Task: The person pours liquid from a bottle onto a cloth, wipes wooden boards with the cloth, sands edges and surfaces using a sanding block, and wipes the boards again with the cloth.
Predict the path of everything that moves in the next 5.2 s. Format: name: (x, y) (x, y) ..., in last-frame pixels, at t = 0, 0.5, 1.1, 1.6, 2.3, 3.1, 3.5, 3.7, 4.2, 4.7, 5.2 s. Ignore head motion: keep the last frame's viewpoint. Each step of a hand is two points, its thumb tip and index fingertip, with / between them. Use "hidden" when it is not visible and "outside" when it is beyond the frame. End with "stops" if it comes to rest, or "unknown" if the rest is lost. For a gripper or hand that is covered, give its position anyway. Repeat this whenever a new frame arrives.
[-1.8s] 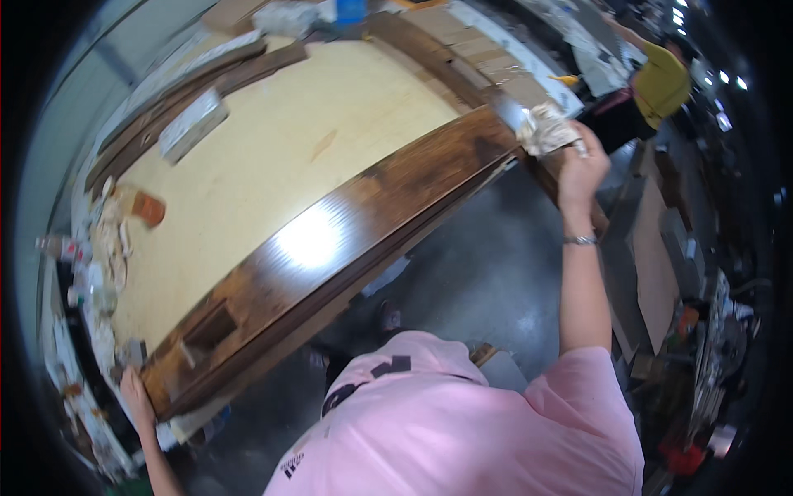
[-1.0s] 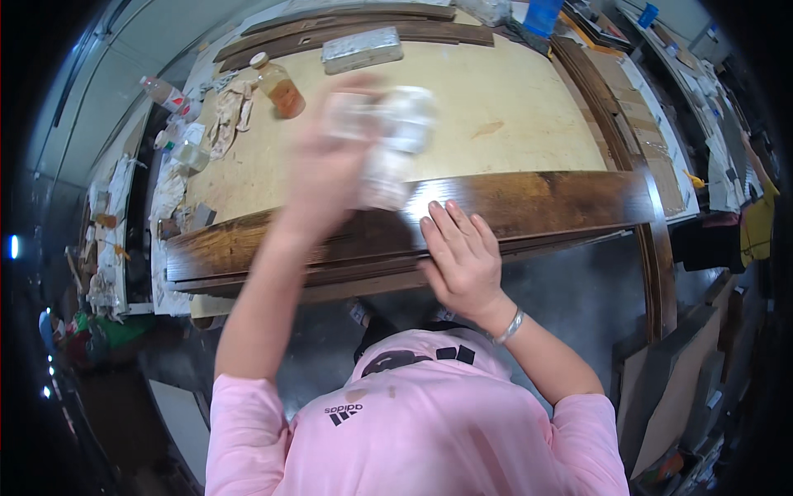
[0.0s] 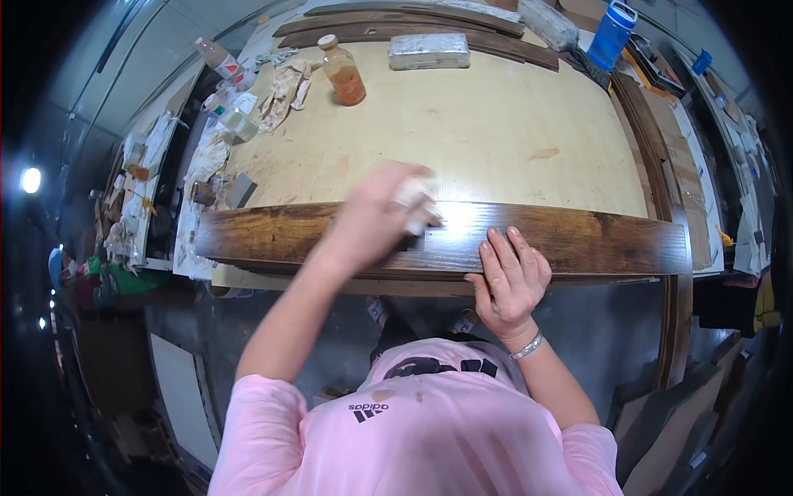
stained white cloth: (419, 205) (382, 187) (266, 193) (303, 163) stops
small sandpaper piece: hidden hidden hidden hidden hidden (398, 195) (391, 193) (390, 193) (474, 198) (477, 201) (345, 252)
left hand: (415, 205)/(417, 176) (360, 213)/(362, 193) (244, 204)/(243, 192) (215, 179)/(215, 168) (234, 259)/(230, 252) (377, 193)/(386, 187) (371, 191)/(380, 187) (368, 190)/(377, 186) (449, 194)/(458, 187) (454, 193)/(461, 187) (322, 245)/(330, 240)
right hand: (475, 270)/(485, 245) (483, 266)/(495, 241) (497, 267)/(512, 237) (500, 268)/(525, 226) (490, 264)/(514, 226) (470, 264)/(495, 233) (464, 264)/(489, 230) stops

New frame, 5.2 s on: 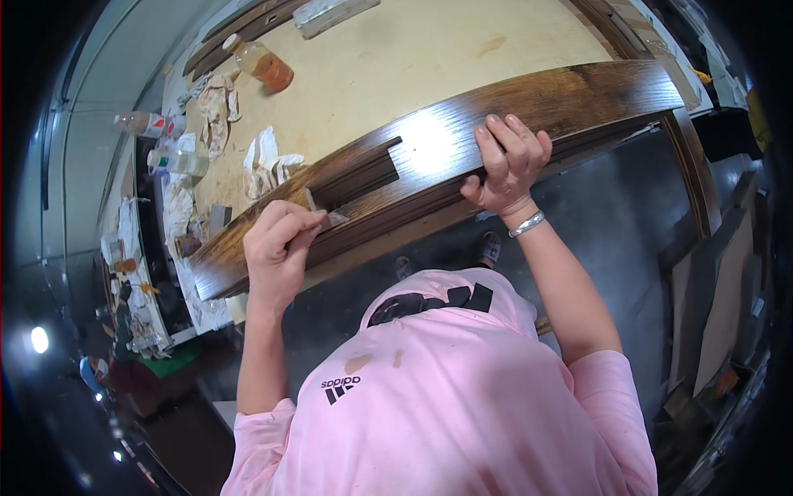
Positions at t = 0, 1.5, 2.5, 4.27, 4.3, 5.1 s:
small sandpaper piece: (336, 219) (371, 213) (549, 77) (614, 65) (616, 66) (648, 108)
left hand: (310, 225)/(315, 215) (349, 223)/(352, 213) (535, 82)/(540, 74) (605, 68)/(608, 63) (607, 67)/(610, 62) (635, 104)/(639, 99)
right hand: (465, 171)/(472, 131) (484, 168)/(497, 123) (632, 73)/(633, 66) (659, 66)/(635, 60) stops

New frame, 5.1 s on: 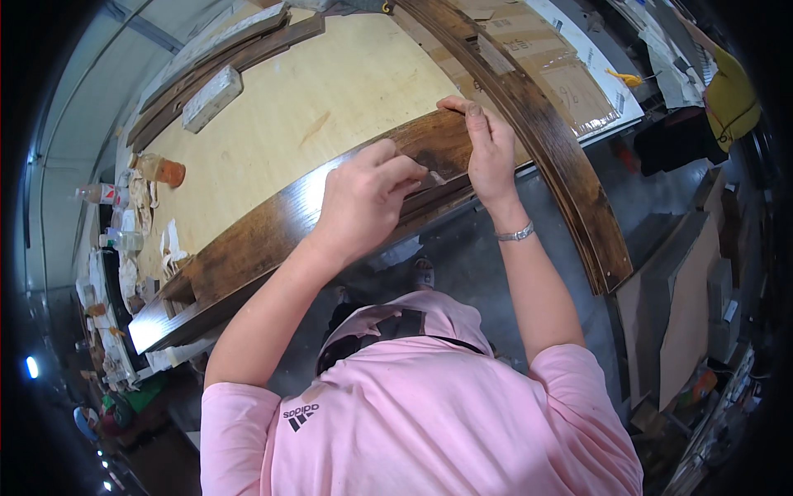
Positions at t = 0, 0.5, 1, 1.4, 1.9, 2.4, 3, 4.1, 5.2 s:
stained white cloth: (171, 249) (171, 249) (171, 249) (171, 249) (171, 249) (171, 249) (177, 255) (159, 311) (223, 254)
small sandpaper piece: (434, 179) (350, 212) (190, 287) (149, 340) (182, 314) (136, 325) hidden hidden hidden
left hand: (410, 181)/(415, 173) (337, 222)/(335, 214) (188, 297)/(184, 292) (150, 347)/(146, 342) (180, 315)/(177, 312) (136, 332)/(135, 328) (166, 277)/(171, 268) (153, 299)/(159, 293) (144, 300)/(149, 299)
right hand: (470, 104)/(444, 107) (462, 121)/(453, 104) (471, 107)/(462, 91) (340, 156)/(330, 118) (210, 231)/(241, 230) (226, 222)/(252, 226) (218, 227)/(245, 229) (157, 337)/(136, 317) (218, 279)/(205, 251)

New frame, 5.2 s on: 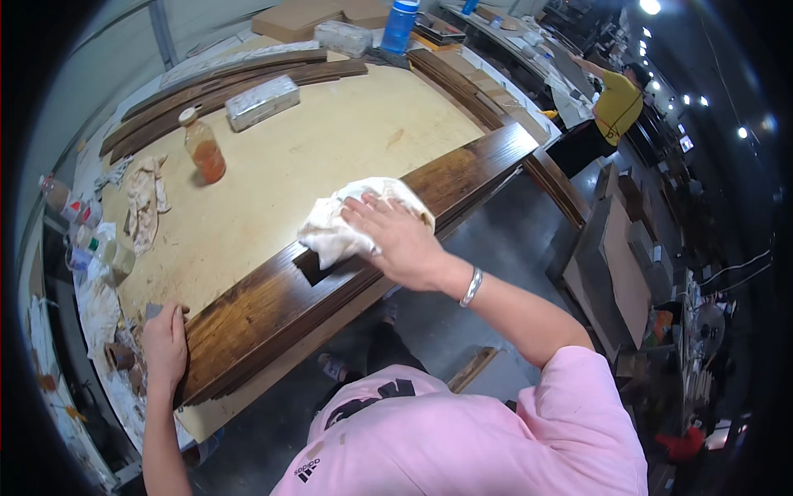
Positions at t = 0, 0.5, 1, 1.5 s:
stained white cloth: (359, 217) (509, 130) (429, 76) (276, 129)
left hand: (177, 309)/(182, 311) (169, 320)/(172, 323) (222, 239)/(221, 232) (231, 162)/(236, 161)
right hand: (373, 233)/(360, 200) (505, 139)/(508, 124) (465, 48)/(437, 53) (323, 92)/(321, 101)

